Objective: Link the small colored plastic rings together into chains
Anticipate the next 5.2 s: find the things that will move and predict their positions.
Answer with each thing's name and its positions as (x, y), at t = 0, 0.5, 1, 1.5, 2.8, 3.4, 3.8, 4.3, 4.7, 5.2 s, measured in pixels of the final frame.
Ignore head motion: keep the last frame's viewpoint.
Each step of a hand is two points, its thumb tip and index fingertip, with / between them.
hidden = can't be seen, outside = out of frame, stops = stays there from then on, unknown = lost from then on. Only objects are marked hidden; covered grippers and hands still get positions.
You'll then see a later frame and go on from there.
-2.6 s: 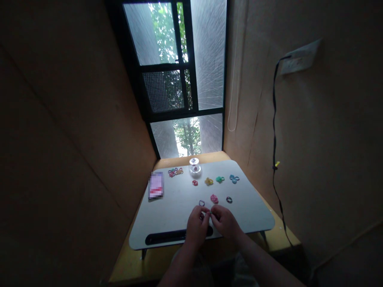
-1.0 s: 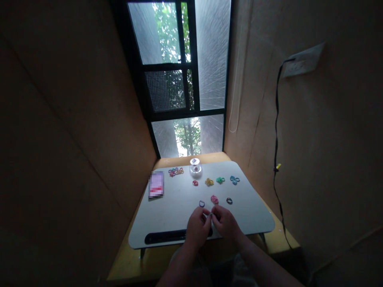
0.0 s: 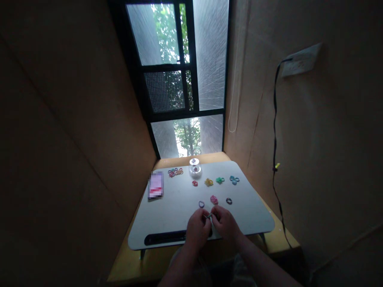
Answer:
right hand: (214, 216)/(213, 218) (214, 215)/(213, 219) (214, 215)/(212, 218) (214, 215)/(211, 216) (215, 216)/(212, 216) (214, 216)/(212, 215) (215, 216)/(212, 216) (214, 216)/(212, 215) (214, 216)/(210, 215) (213, 216)/(207, 212)

